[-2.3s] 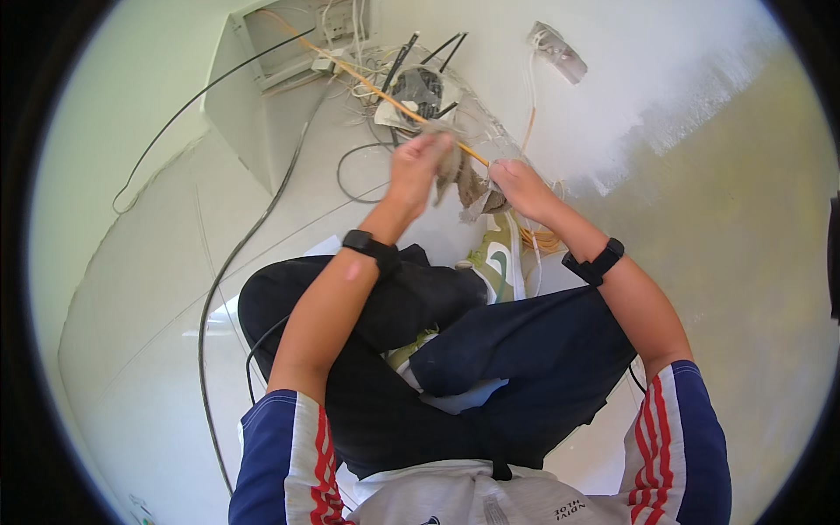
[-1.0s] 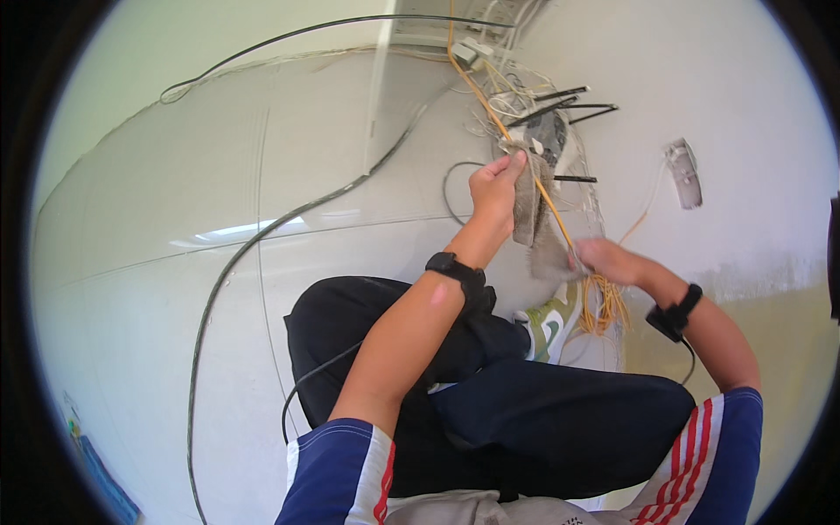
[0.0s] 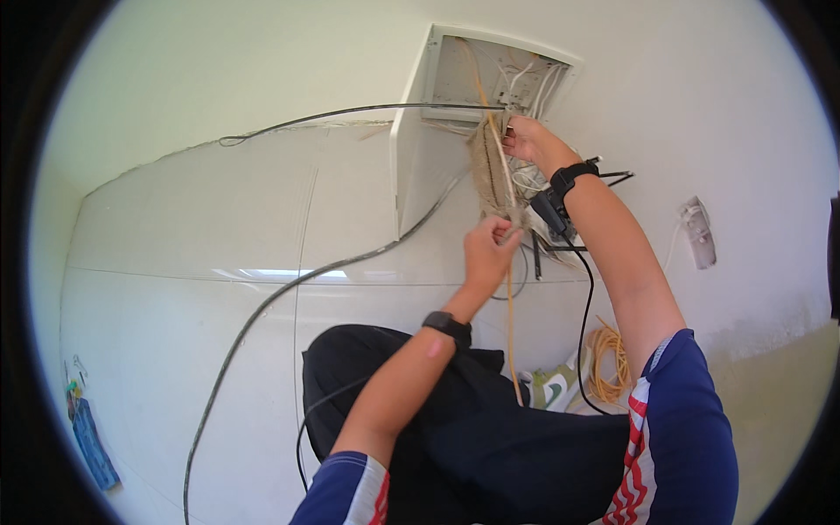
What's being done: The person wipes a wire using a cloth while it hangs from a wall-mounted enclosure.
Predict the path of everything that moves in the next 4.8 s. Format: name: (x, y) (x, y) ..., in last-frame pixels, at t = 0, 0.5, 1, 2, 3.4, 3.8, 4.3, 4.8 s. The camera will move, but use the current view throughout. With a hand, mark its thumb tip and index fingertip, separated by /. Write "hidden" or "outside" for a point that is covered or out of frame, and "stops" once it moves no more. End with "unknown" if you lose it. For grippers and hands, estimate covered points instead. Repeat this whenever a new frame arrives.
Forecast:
grey-brown cloth: (491, 171) (475, 174) (487, 177) (500, 204) (544, 230) (474, 172) (470, 172) (486, 169)
single orange wire: (509, 243) (508, 235) (527, 239) (539, 235) (516, 249) (517, 237) (506, 239) (519, 239)
left hand: (519, 232)/(507, 230) (514, 233)/(505, 232) (481, 206)/(484, 209) (465, 187)/(477, 182) (506, 209)/(517, 209) (507, 216)/(511, 215) (505, 217)/(496, 216) (508, 217)/(508, 215)
right hand: (499, 118)/(494, 121) (486, 120)/(480, 129) (487, 110)/(489, 130) (516, 155)/(510, 174) (591, 204)/(575, 201) (484, 117)/(474, 121) (465, 122)/(469, 126) (480, 112)/(477, 126)

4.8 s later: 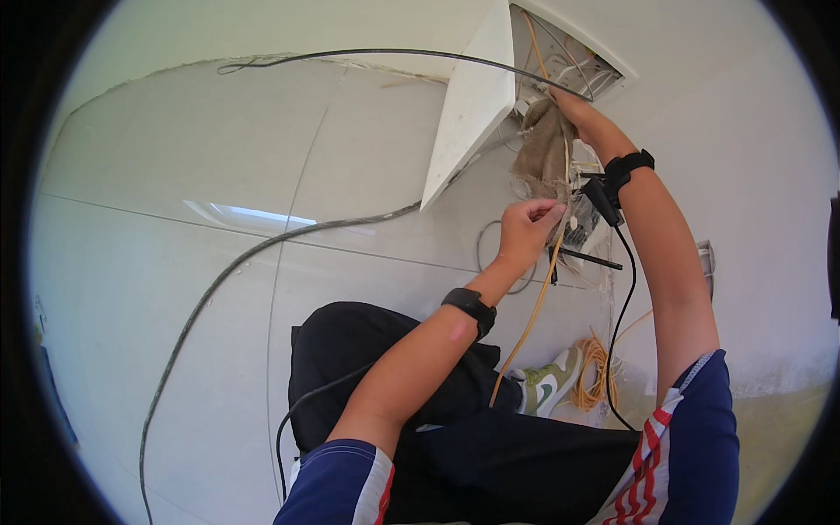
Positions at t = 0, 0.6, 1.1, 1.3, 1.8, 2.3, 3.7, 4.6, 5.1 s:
grey-brown cloth: (543, 151) (544, 164) (544, 174) (548, 183) (559, 216) (580, 247) (590, 210) (536, 182) (569, 193)
single orange wire: (562, 234) (571, 234) (567, 242) (570, 250) (584, 238) (603, 266) (622, 250) (589, 230) (610, 232)
left hand: (563, 210)/(560, 207) (572, 217)/(570, 213) (570, 225)/(568, 221) (575, 232)/(572, 227) (583, 260)/(582, 257) (598, 290)/(597, 287) (609, 320)/(605, 309) (595, 270)/(592, 266) (601, 290)/(597, 283)
right hand: (548, 88)/(537, 101) (553, 97)/(539, 110) (557, 110)/(542, 126) (563, 119)/(548, 135) (572, 158)/(560, 171) (597, 195)/(581, 208) (603, 137)/(594, 147) (520, 113)/(536, 117) (574, 116)/(585, 134)

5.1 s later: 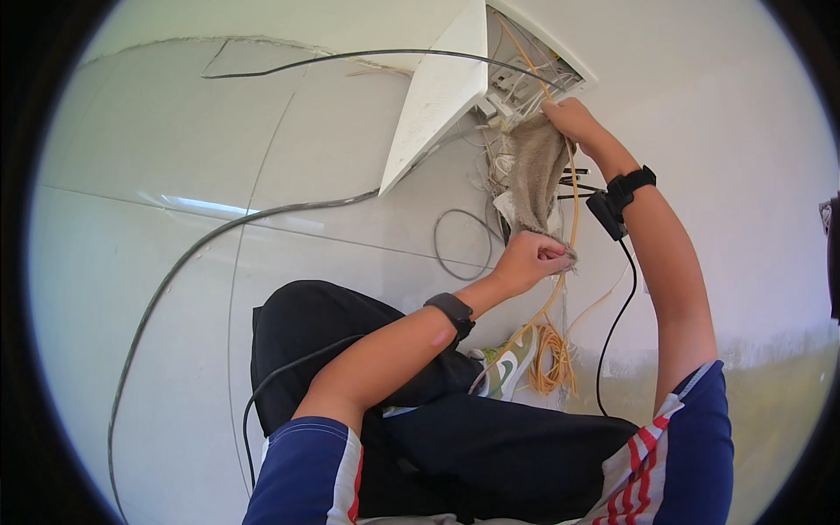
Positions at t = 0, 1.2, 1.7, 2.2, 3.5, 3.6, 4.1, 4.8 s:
grey-brown cloth: (537, 173) (551, 204) (560, 222) (574, 252) (581, 274) (580, 277) (575, 296) (593, 338)
single orange wire: (576, 210) (585, 224) (586, 236) (593, 267) (579, 280) (578, 283) (573, 314) (608, 319)
left hand: (570, 263)/(565, 258) (575, 261)/(569, 256) (575, 266)/(569, 261) (578, 287)/(574, 283) (592, 236)/(590, 236) (591, 237)/(590, 237) (597, 251)/(592, 251) (605, 303)/(603, 302)
right hand: (544, 104)/(552, 122) (572, 149)/(568, 170) (578, 173)/(577, 195) (591, 213)/(591, 232) (579, 306)/(566, 292) (581, 307)/(569, 292) (604, 294)/(584, 291) (614, 334)/(596, 333)

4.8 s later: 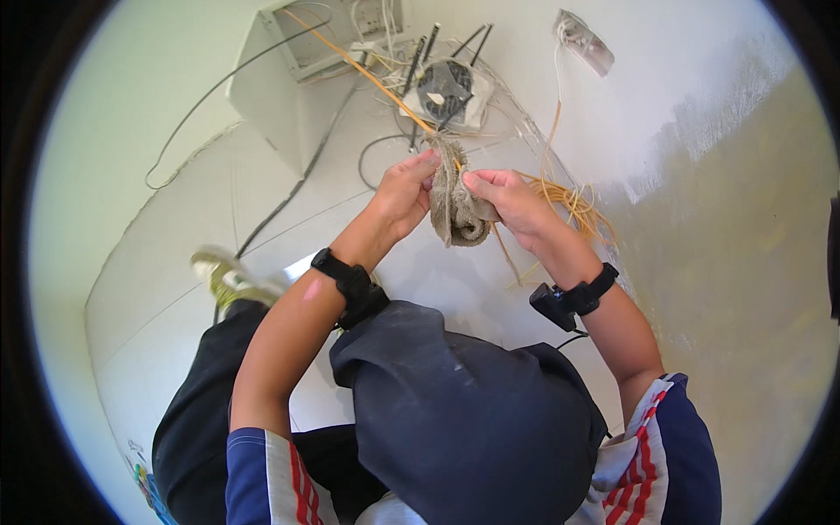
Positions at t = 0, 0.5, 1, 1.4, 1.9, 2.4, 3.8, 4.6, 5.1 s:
grey-brown cloth: (455, 197) (475, 204) (512, 237) (514, 255) (470, 212) (499, 220) (488, 208) (508, 230) (480, 215)
single orange wire: (459, 167) (479, 198) (502, 182) (501, 207) (468, 182) (499, 179) (471, 167) (515, 219) (484, 203)
left hand: (437, 156)/(449, 154) (452, 163)/(462, 163) (509, 203)/(511, 207) (516, 236)/(518, 236) (496, 250)/(493, 258) (480, 214)/(483, 221) (488, 185)/(486, 193) (490, 189)/(488, 200) (463, 176)/(467, 183)
right hand: (465, 178)/(452, 190) (495, 227)/(489, 239) (527, 256)/(521, 268) (537, 251)/(528, 256) (481, 185)/(477, 189) (511, 190)/(518, 199) (501, 204)/(510, 209) (540, 247)/(546, 255) (508, 227)/(512, 236)

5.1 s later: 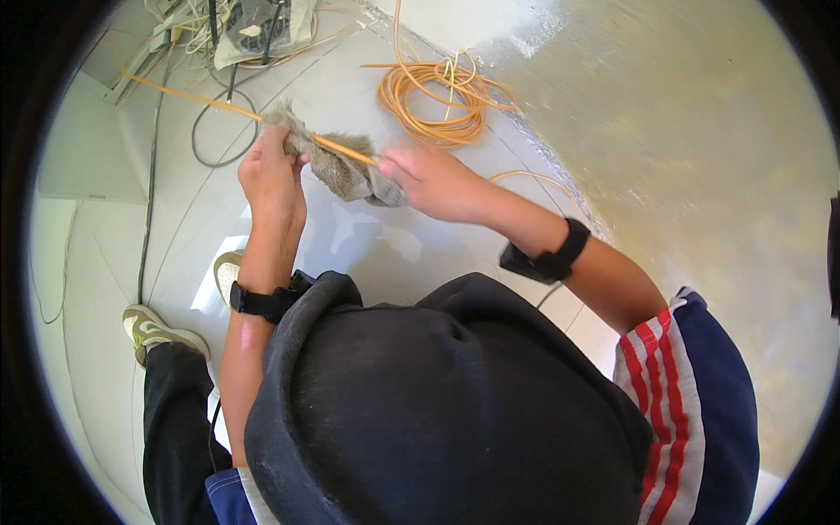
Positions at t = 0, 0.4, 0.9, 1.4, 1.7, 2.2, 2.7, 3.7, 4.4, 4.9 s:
grey-brown cloth: (341, 167) (392, 165) (371, 166) (334, 163) (342, 179) (288, 179) (155, 150) hidden hidden hidden
single orange wire: (341, 148) (386, 142) (323, 118) (328, 139) (328, 163) (246, 132) (119, 201) hidden hidden hidden
left hand: (298, 127)/(308, 134) (333, 119)/(342, 128) (350, 138)/(356, 146) (277, 118)/(286, 118) (252, 137)/(260, 138) (212, 140)/(227, 142) (127, 197)/(136, 191) unknown
right hand: (385, 166)/(398, 173) (453, 177)/(463, 191) (372, 143)/(378, 161) (370, 164)/(388, 179) (418, 203)/(429, 213) (352, 183)/(371, 199) (166, 82)/(174, 96) unknown

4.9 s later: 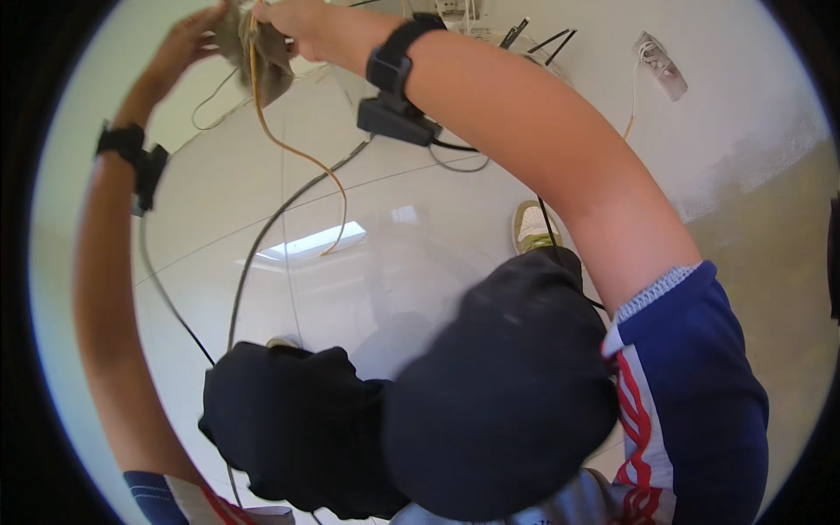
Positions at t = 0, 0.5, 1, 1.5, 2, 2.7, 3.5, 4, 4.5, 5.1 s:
grey-brown cloth: (260, 55) (285, 111) (296, 129) (307, 145) (322, 186) (310, 170) (323, 200) (358, 244) (345, 252) (333, 261)
single orange wire: (255, 72) (310, 81) (298, 138) (309, 156) (294, 200) (310, 181) (353, 215) (351, 264) (352, 281) (337, 240)
left hand: (218, 10)/(234, 17) (252, 88)/(269, 95) (285, 102)/(303, 101) (297, 134)/(315, 134) (293, 159)/(311, 166) (308, 202)/(310, 215) (283, 181)/(306, 181) (343, 181)/(355, 186) unknown
right hand: (249, 15)/(259, 24) (305, 71)/(302, 89) (293, 150)/(297, 161) (297, 172)/(306, 181) (342, 182)/(347, 192) (318, 142)/(316, 146) (362, 187)/(355, 192) (370, 225)/(360, 229) (373, 236)/(364, 253) (331, 270)/(329, 273)

